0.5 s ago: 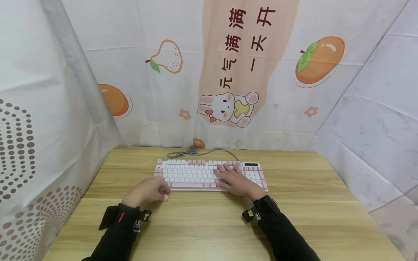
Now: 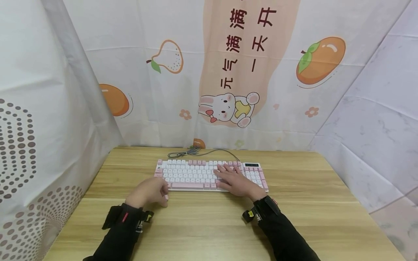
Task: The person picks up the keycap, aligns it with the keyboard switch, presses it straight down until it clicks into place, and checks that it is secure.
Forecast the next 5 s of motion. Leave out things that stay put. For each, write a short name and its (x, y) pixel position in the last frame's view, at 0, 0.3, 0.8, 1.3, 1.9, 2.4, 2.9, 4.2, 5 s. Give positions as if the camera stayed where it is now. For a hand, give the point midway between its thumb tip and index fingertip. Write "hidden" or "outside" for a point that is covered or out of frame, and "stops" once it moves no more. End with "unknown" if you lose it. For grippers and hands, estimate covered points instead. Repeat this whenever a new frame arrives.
small pink keycap: (167, 197) (167, 197) (167, 197) (166, 193) (166, 185) (166, 183) (160, 173) (160, 163) (160, 164)
left hand: (169, 203) (167, 203) (167, 202) (166, 199) (166, 190) (169, 187) (163, 177) (160, 168) (161, 166)

